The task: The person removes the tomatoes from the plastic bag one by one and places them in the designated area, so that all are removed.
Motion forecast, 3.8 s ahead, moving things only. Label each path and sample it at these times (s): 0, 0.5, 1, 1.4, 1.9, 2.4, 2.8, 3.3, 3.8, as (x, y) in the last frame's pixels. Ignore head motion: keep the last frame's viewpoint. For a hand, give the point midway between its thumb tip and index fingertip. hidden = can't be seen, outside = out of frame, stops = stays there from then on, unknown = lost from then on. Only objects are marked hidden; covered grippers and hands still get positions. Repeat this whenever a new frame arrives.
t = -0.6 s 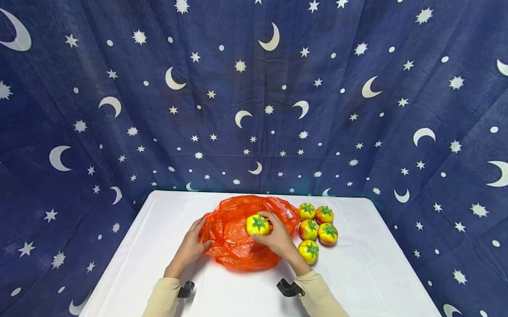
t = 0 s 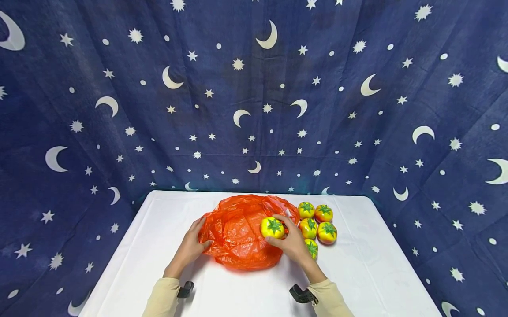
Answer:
yellow-red tomato with green stem: (272, 228) (288, 230) (302, 232) (315, 235) (327, 243) (330, 249) (330, 252) stops
right hand: (271, 229) (286, 230) (302, 231) (315, 233) (328, 241) (332, 247) (333, 251) (330, 251) (335, 248)

